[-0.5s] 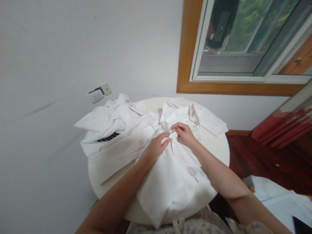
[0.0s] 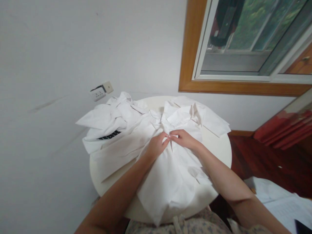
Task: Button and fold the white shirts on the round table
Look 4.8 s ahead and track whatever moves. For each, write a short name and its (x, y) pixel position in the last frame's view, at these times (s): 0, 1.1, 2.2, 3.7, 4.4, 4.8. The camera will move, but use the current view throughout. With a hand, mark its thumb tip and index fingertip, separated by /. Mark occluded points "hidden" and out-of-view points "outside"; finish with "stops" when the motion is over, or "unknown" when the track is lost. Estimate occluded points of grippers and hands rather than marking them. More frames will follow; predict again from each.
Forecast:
white long-sleeved shirt: (166, 161) (165, 161) (166, 161) (118, 123) (102, 128) (102, 128)
white short-sleeved shirt: (213, 119) (213, 119) (213, 119) (213, 119) (213, 119) (204, 122)
left hand: (168, 139)/(169, 137) (168, 140)/(168, 138) (163, 134)/(157, 126) (111, 116)/(107, 112) (88, 111)/(74, 103) (131, 137)/(134, 127)
right hand: (169, 137)/(173, 142) (168, 136)/(168, 142) (171, 139)/(168, 131) (187, 124)/(183, 121) (187, 117)/(189, 111) (191, 116)/(190, 117)

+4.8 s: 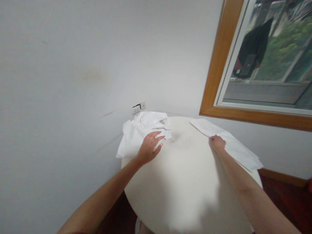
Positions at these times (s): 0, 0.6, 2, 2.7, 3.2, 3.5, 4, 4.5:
white short-sleeved shirt: (226, 142) (215, 156) (203, 149) (200, 149) (206, 151) (217, 171) (207, 180) (202, 176)
left hand: (161, 145)/(164, 137) (174, 150)/(175, 142) (168, 144)/(168, 143) (168, 144)/(170, 142) (168, 151)/(171, 150) (172, 156)/(175, 156) (178, 156)/(181, 150) unknown
right hand: (213, 138)/(212, 139) (212, 170)/(208, 165) (206, 150)/(203, 145) (198, 144)/(200, 139) (223, 168)/(219, 168) (228, 208)/(225, 202) (228, 165)/(222, 161) (223, 157)/(217, 155)

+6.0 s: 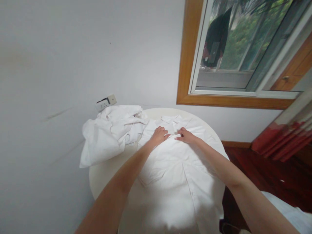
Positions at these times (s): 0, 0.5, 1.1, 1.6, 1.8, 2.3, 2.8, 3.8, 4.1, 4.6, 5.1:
white short-sleeved shirt: (178, 172) (178, 169) (177, 173) (177, 173) (177, 173) (175, 181) (174, 179) stops
left hand: (170, 135)/(167, 136) (137, 131)/(136, 131) (173, 145)/(174, 139) (162, 145)/(166, 142) (154, 139)/(156, 141) (165, 134)/(170, 129) (166, 138)/(167, 132) (165, 136)/(169, 133) (167, 136)/(168, 134) (168, 137)/(167, 137) (169, 136)/(167, 136)

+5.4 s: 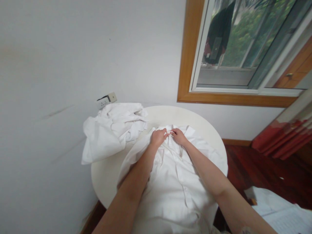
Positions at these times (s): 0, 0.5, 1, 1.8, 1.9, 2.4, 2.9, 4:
white short-sleeved shirt: (175, 174) (173, 172) (174, 167) stops
left hand: (168, 133)/(165, 133) (166, 133)/(169, 130) (168, 138)/(170, 128) (169, 133)/(170, 131) stops
right hand: (172, 132)/(170, 134) (176, 129)/(172, 127) (179, 125)/(174, 122) (173, 134)/(173, 135) (173, 133)/(173, 134) (174, 131)/(173, 132) (173, 131)/(173, 132) (172, 134)/(170, 133)

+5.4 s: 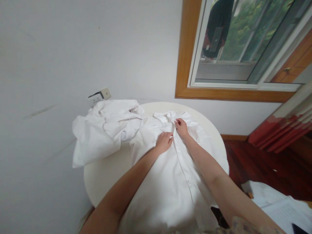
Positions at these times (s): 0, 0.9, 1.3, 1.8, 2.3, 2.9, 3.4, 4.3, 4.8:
white short-sleeved shirt: (175, 166) (175, 167) (175, 167) (174, 165) (173, 161) (173, 155) (172, 157) stops
left hand: (172, 138)/(174, 136) (173, 137)/(173, 138) (171, 137)/(169, 138) (166, 134)/(165, 135) (165, 127)/(164, 127) (170, 133)/(172, 131) (170, 136)/(172, 135) (171, 137)/(170, 136) (171, 135)/(169, 136)
right hand: (176, 122)/(175, 122) (176, 125)/(175, 124) (181, 126)/(181, 122) (183, 121)/(184, 120) (173, 138)/(171, 139) (173, 130)/(175, 135) (173, 130)/(175, 135) (173, 134)/(176, 140) (174, 133)/(177, 138)

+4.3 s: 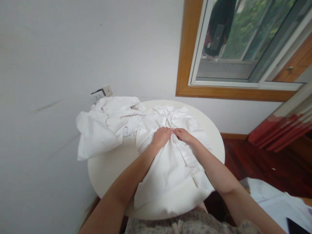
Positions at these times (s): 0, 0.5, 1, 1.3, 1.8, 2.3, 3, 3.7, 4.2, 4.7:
right hand: (172, 130)/(175, 137) (174, 129)/(176, 134) (158, 149)/(153, 144) (151, 163)/(150, 150) (141, 181)/(136, 170) (137, 177)/(129, 171) (142, 178)/(134, 169) (177, 141)/(181, 139) (178, 139)/(181, 142) (179, 137)/(184, 141)

